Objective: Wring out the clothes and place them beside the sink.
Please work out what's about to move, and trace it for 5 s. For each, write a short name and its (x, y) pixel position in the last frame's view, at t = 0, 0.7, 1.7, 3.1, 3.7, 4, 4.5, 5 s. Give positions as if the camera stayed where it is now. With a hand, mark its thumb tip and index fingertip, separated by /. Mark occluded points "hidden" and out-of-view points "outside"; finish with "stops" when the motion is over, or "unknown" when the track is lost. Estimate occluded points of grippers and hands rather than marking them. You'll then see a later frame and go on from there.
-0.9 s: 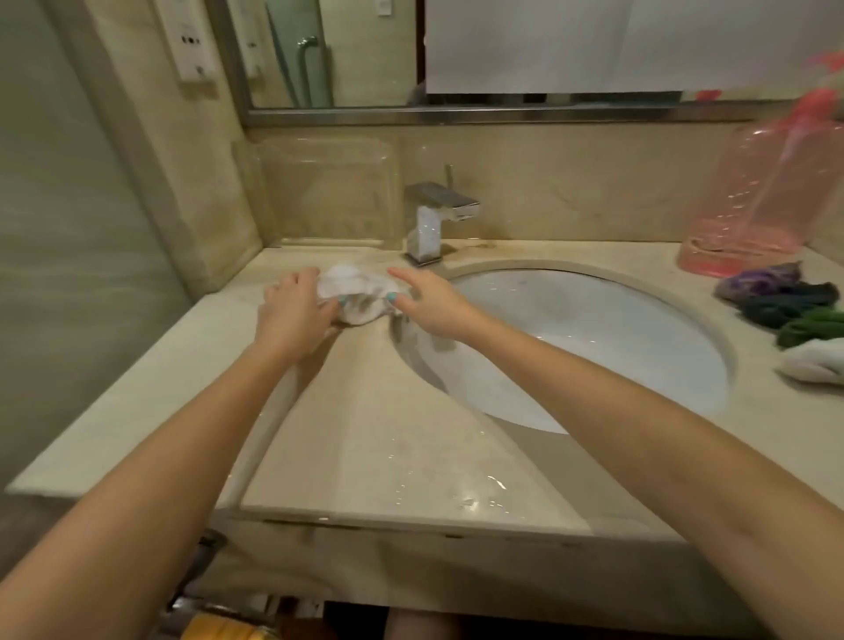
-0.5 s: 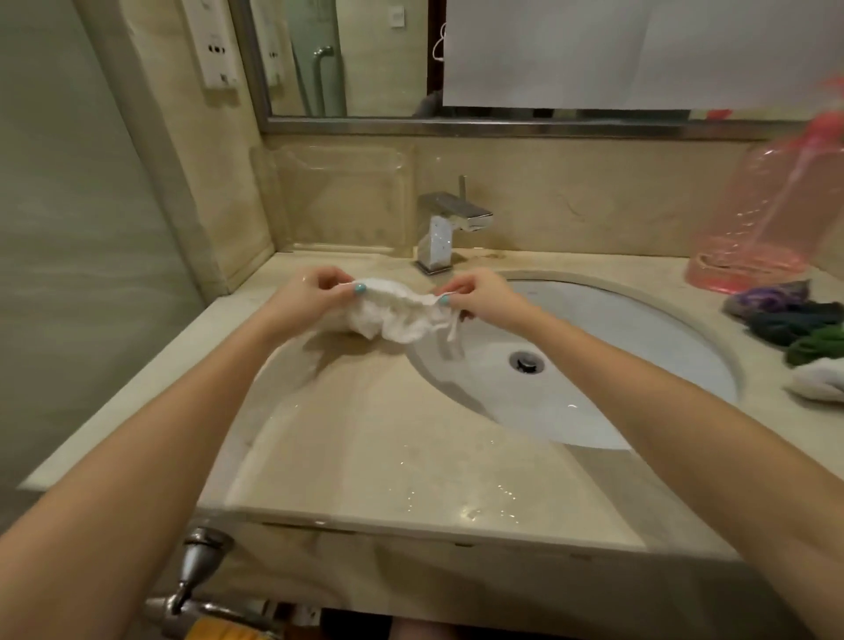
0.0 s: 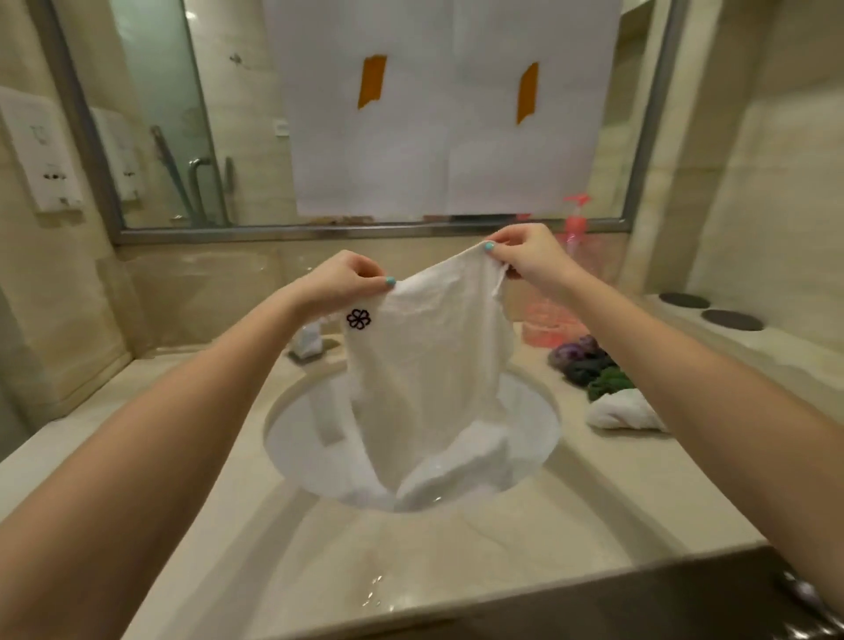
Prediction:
white cloth with purple flower: (429, 376) (430, 368) (432, 373) (455, 398) (435, 402) (430, 393) (445, 395) (434, 407)
left hand: (392, 282)/(380, 299) (423, 251)/(421, 260) (432, 382)/(431, 357) (450, 341)/(443, 339) (420, 340)/(416, 350) (415, 347)/(401, 341) (453, 381)/(425, 383) (427, 370)/(435, 407)
right hand: (485, 248)/(481, 253) (417, 278)/(425, 262) (513, 329)/(507, 326) (441, 389)/(433, 414) (412, 416)/(438, 407) (436, 394)/(432, 408) (461, 356)/(458, 377) (446, 359)/(453, 391)

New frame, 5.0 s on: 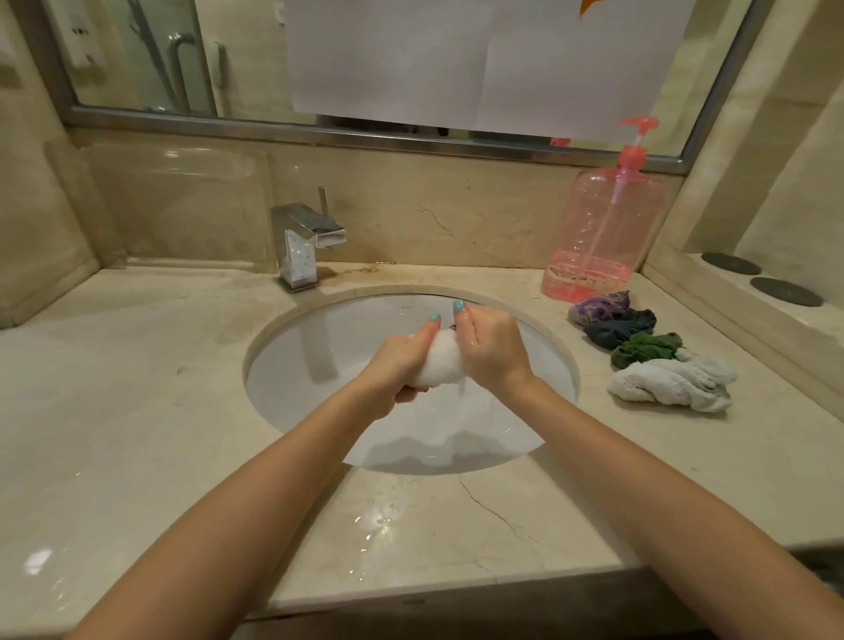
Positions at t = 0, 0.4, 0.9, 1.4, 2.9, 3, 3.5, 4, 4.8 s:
white cloth with purple flower: (442, 358) (442, 340) (453, 344) (449, 325) (422, 304) (423, 305) (432, 317) (425, 337) (443, 358)
left hand: (438, 314)/(442, 357) (448, 323)/(463, 332) (480, 373)/(460, 375) (451, 307)/(462, 355) (409, 266)/(410, 266) (406, 270)/(407, 269) (410, 290)/(415, 287) (412, 296)/(403, 299) (485, 381)/(451, 371)
right hand: (463, 304)/(466, 341) (452, 274)/(452, 296) (426, 305)/(454, 313) (420, 264)/(444, 276) (454, 270)/(443, 296) (455, 265)/(452, 296) (446, 266)/(456, 302) (432, 300)/(438, 328) (443, 280)/(468, 319)

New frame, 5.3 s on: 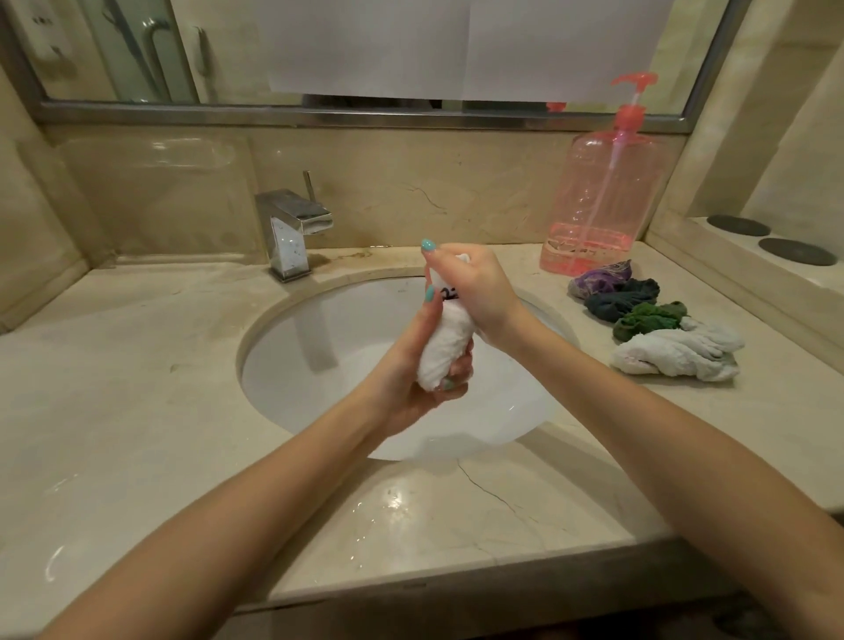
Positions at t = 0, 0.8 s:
white cloth with purple flower: (446, 337) (631, 337)
left hand: (451, 296)/(473, 347) (622, 319)/(618, 324)
right hand: (419, 244)/(430, 286) (659, 324)/(649, 309)

